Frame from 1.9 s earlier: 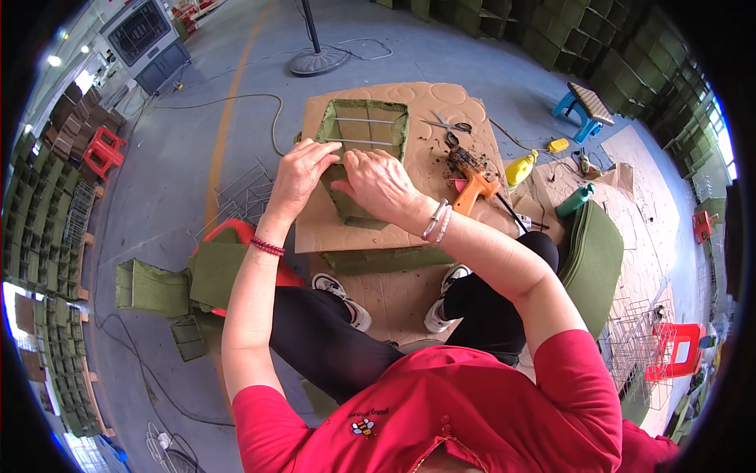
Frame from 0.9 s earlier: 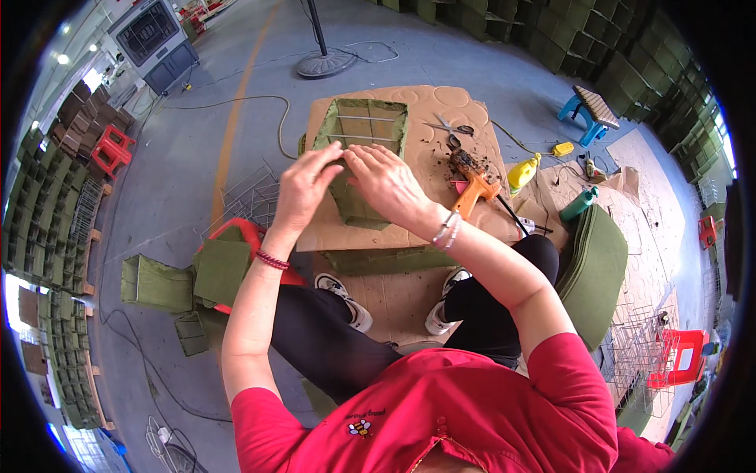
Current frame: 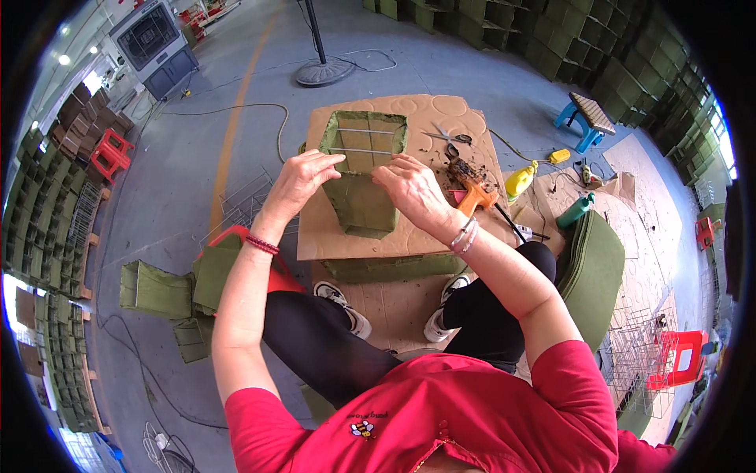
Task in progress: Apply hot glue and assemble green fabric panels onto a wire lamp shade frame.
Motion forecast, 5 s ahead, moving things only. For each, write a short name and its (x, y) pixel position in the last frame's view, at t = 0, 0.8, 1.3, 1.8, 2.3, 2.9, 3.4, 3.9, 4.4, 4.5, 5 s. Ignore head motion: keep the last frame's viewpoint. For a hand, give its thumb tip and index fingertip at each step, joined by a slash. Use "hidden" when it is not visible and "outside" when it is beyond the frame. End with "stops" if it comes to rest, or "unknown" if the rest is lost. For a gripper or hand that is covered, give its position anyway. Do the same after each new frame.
green fabric-covered wire lamp shade: (363, 171) (366, 169) (362, 173) (362, 170) (365, 169) (367, 168) (366, 167) (354, 177) (347, 179) (354, 174) (397, 161)
left hand: (336, 175)/(341, 157) (354, 174)/(354, 159) (340, 146)/(337, 137) (344, 186)/(349, 161) (339, 179)/(347, 164) (348, 181)/(348, 160) (338, 183)/(340, 165) (306, 176)/(309, 166) (279, 172)/(273, 156) (272, 171)/(271, 157) (333, 185)/(344, 185)
right hand: (384, 187)/(382, 179) (414, 155)/(399, 136) (392, 177)/(381, 167) (389, 179)/(378, 163) (398, 174)/(404, 167) (400, 148)/(409, 156) (410, 140)/(402, 137) (388, 165)/(384, 163) (361, 200)/(370, 184) (374, 187)/(381, 174) (465, 149)/(458, 136)

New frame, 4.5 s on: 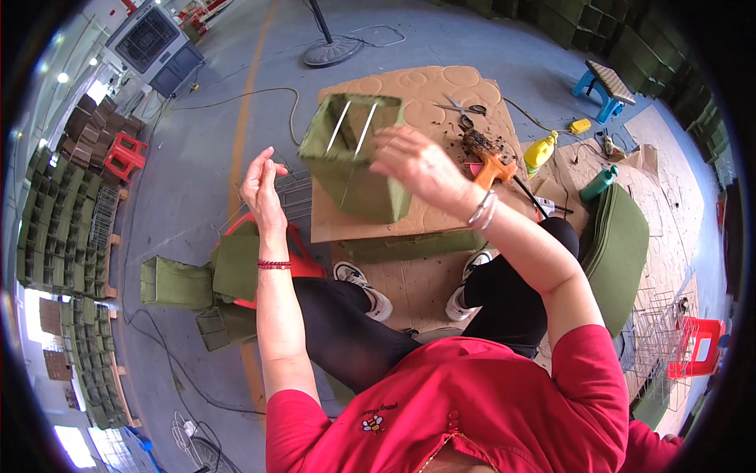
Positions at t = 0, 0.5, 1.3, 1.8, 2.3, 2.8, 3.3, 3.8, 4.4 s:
green fabric-covered wire lamp shade: (356, 156) (403, 138) (370, 160) (397, 149) (385, 159) (392, 150) (386, 157) (396, 155) (392, 162)
orange hot glue gun: (491, 163) (491, 163) (491, 163) (491, 163) (491, 163) (491, 163) (491, 163) (495, 161) (509, 145)
left hand: (272, 160)/(270, 147) (340, 168)/(351, 167) (322, 142)/(309, 105) (371, 134)/(383, 104) (399, 175)/(405, 139) (420, 186)/(430, 156) (436, 185)/(439, 162) (372, 101)/(362, 87) (368, 118)/(369, 115)
right hand: (375, 168)/(382, 154) (471, 122)/(463, 108) (440, 203)/(433, 200) (431, 222)/(430, 194) (434, 223)/(434, 201) (465, 197)/(476, 178) (492, 182)/(503, 181) (482, 174)/(489, 179) (510, 172)/(495, 150)

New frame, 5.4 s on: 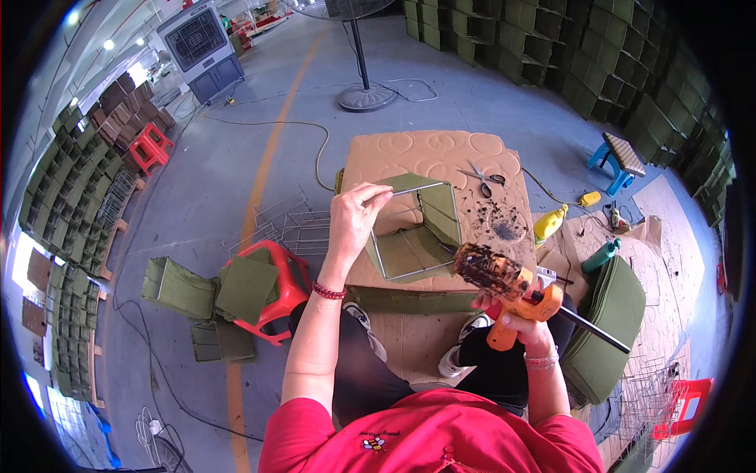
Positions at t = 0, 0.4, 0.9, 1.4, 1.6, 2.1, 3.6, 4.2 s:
green fabric-covered wire lamp shade: (411, 227) (414, 231) (419, 240) (416, 240) (421, 240) (419, 236) (421, 242) (422, 243)
orange hot glue gun: (514, 292) (489, 310) (474, 332) (457, 336) (455, 343) (453, 337) stops
left hand: (388, 197)/(388, 189) (397, 210)/(396, 200) (404, 231)/(401, 222) (399, 237)/(399, 225) (401, 245)/(404, 234) (404, 236)/(405, 225) stops
right hand: (502, 322)/(494, 299) (479, 344)/(476, 321) (460, 364)/(457, 340) (444, 374)/(444, 348) (442, 376)/(442, 357) (437, 367)/(440, 349) (435, 369)/(438, 348) (432, 367)/(434, 343)

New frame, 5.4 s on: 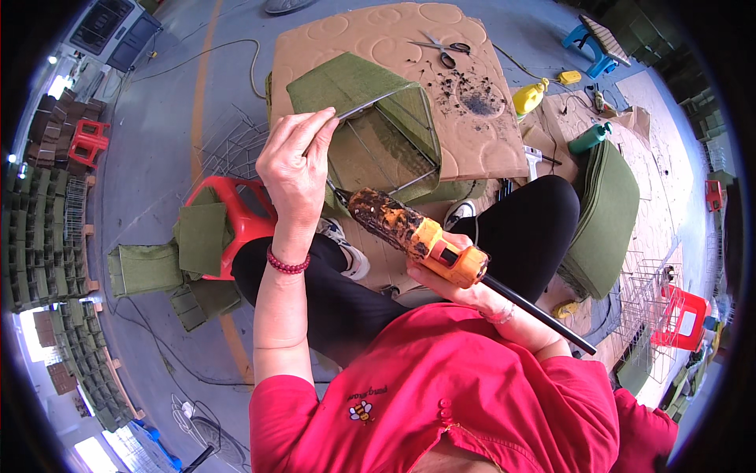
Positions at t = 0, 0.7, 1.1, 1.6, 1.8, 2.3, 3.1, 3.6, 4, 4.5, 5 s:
orange hot glue gun: (423, 239) (419, 226) (411, 228) (419, 238) (418, 238) (417, 234) (430, 250) (440, 250) (441, 249) (445, 251) (449, 244)
right hand: (408, 273)/(413, 262) (401, 264)/(405, 248) (396, 264)/(402, 250) (401, 274)/(398, 244) (402, 274)/(400, 245) (399, 269)/(406, 263) (416, 283)/(416, 265) (423, 286)/(424, 262) (424, 286)/(423, 261) (428, 282)/(429, 265) (432, 275)/(438, 267)

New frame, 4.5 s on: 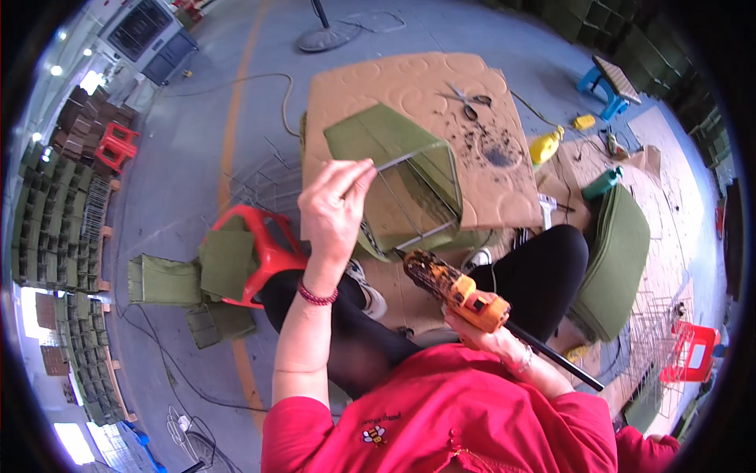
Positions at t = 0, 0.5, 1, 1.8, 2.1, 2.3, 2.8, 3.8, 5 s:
orange hot glue gun: (461, 292) (464, 286) (468, 286) (471, 285) (463, 288) (472, 285) (481, 281) (484, 278) (491, 276)
right hand: (443, 321)/(444, 305) (447, 314)/(454, 307) (450, 312)/(457, 305) (453, 315)/(454, 306) (444, 317)/(451, 308) (451, 314)/(456, 308) (460, 309)/(462, 303) (461, 309)/(463, 298) (472, 306)/(473, 294)

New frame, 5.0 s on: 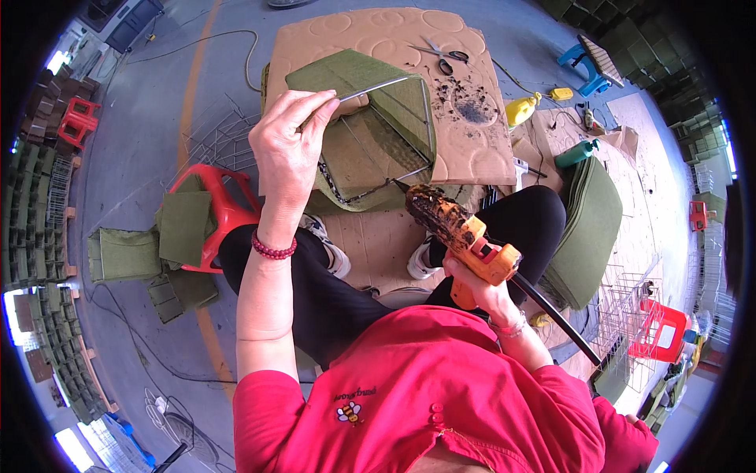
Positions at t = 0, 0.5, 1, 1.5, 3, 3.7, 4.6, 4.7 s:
green fabric-covered wire lamp shade: (364, 125) (364, 123) (366, 123) (366, 123) (390, 116) stops
orange hot glue gun: (467, 235) (472, 233) (473, 233) (481, 230) (499, 220) stops
left hand: (333, 102)/(329, 91) (333, 99)/(331, 88) (335, 97)/(333, 86) (338, 97)/(334, 86) (389, 97)/(393, 81) (402, 100)/(402, 89) stops
right hand: (445, 267)/(446, 253) (448, 263)/(451, 250) (448, 263)/(452, 249) (455, 261)/(458, 246) (474, 244)/(482, 229) stops

